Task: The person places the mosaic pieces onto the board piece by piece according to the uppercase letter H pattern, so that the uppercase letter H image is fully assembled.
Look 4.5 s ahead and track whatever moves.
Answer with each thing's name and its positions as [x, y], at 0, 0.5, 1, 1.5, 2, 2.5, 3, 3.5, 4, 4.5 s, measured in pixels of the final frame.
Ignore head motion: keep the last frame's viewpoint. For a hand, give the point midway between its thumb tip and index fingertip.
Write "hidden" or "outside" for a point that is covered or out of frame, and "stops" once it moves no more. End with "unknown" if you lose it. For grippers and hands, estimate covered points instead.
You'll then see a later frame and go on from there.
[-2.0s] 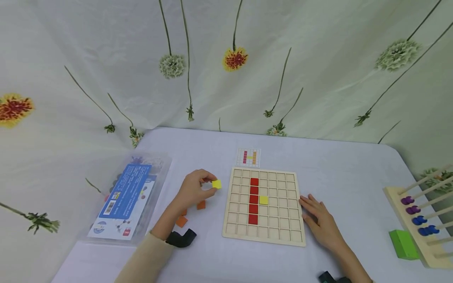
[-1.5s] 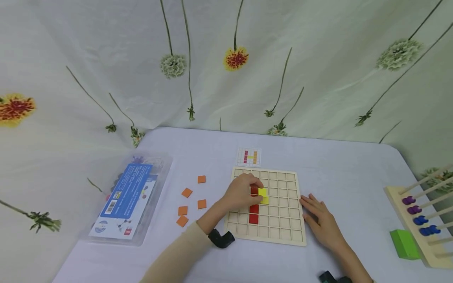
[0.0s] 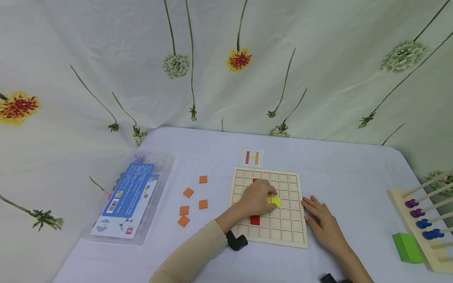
orange square tile: [203, 179] [203, 179] [203, 179] [203, 179] [203, 179] [203, 180] [203, 179] [220, 170] [279, 176] [285, 185]
left hand: [266, 200] [225, 174] [196, 174] [194, 177] [194, 179] [194, 179] [194, 179] [212, 171] [268, 175] [276, 185]

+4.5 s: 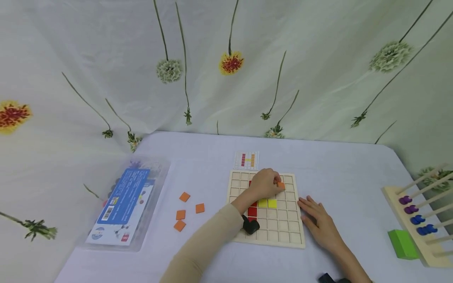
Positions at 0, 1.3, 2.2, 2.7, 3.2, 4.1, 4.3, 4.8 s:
orange square tile: [185, 197] [185, 197] [185, 197] [185, 197] [184, 197] [185, 196] [185, 196] [203, 190]
left hand: [271, 186] [226, 174] [176, 194] [176, 197] [177, 198] [176, 198] [176, 198] [196, 191]

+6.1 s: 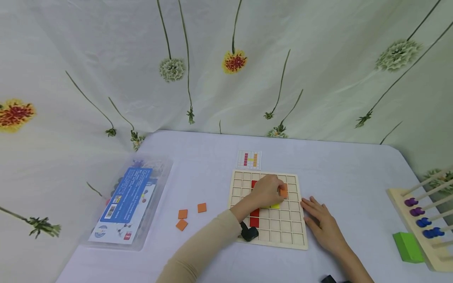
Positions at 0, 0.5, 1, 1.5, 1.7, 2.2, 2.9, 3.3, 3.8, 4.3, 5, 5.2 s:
orange square tile: [202, 208] [202, 208] [202, 208] [202, 208] [202, 208] [202, 208] [202, 208] [202, 207] [206, 202] [255, 196] [285, 201] [285, 203]
left hand: [275, 194] [274, 195] [252, 190] [200, 191] [194, 198] [193, 205] [193, 208] [192, 208] [198, 202] [245, 196] [276, 202] [275, 204]

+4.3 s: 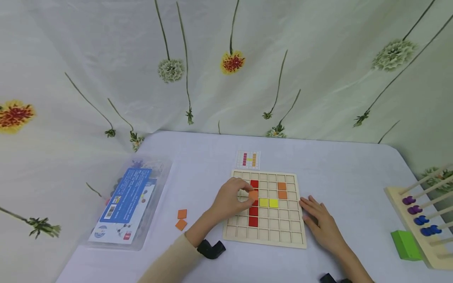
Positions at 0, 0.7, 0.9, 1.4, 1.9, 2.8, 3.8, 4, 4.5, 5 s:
orange square tile: [253, 195] [284, 201] stops
left hand: [244, 196] [275, 202] [273, 204] [273, 204] [248, 199] [178, 212] [176, 212] stops

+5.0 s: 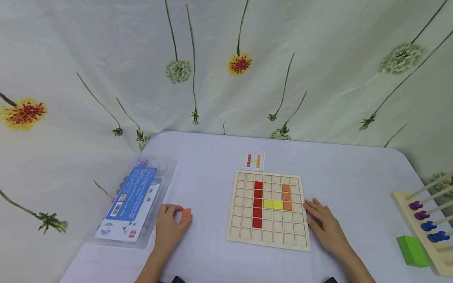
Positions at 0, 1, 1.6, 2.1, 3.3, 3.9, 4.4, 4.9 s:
orange square tile: [186, 213] [190, 211] [257, 201] [286, 212] [288, 216] stops
left hand: [179, 213] [182, 210] [248, 201] [277, 212] [228, 212] [176, 221] [175, 222] [175, 225]

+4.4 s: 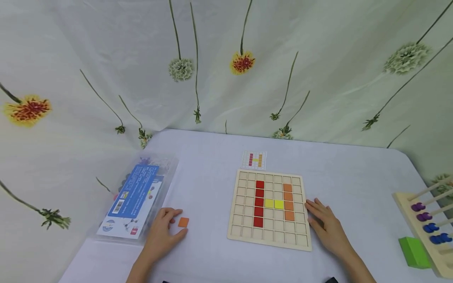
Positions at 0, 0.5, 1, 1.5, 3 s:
orange square tile: [183, 222] [184, 222] [183, 222] [205, 214] hidden
left hand: [176, 220] [177, 223] [178, 221] [199, 214] unknown

